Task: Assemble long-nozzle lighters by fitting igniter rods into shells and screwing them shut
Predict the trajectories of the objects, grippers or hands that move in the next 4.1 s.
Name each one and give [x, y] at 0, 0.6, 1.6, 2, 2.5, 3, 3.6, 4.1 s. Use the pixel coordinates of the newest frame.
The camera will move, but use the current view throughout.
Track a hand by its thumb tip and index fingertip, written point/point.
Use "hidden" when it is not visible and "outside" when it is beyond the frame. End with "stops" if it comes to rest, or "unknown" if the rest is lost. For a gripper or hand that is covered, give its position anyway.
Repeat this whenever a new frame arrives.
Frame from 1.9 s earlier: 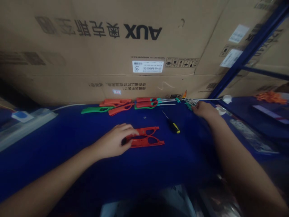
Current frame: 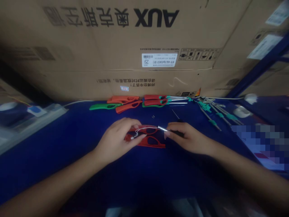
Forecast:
metal igniter rod with white wires: [166, 131] [163, 142] [166, 143] [165, 143] [163, 143] [163, 144] [162, 142] [161, 142]
left hand: [142, 134]/[140, 126] [144, 137]/[145, 135] [143, 139]/[146, 139] [143, 139]/[146, 139] [143, 140]/[146, 140] [144, 141]/[145, 141] [145, 141]/[147, 142] [146, 140]/[148, 141]
right hand: [165, 134]/[168, 140] [167, 143]/[168, 145] [174, 145]/[165, 146] [175, 147]/[174, 151] [160, 146]/[156, 145] [160, 147]/[159, 147] [160, 143]/[161, 144] [160, 143]/[162, 144]

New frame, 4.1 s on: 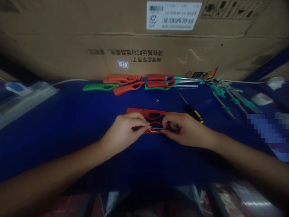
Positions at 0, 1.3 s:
left hand: [149, 126]/[151, 127] [145, 134]/[151, 126]

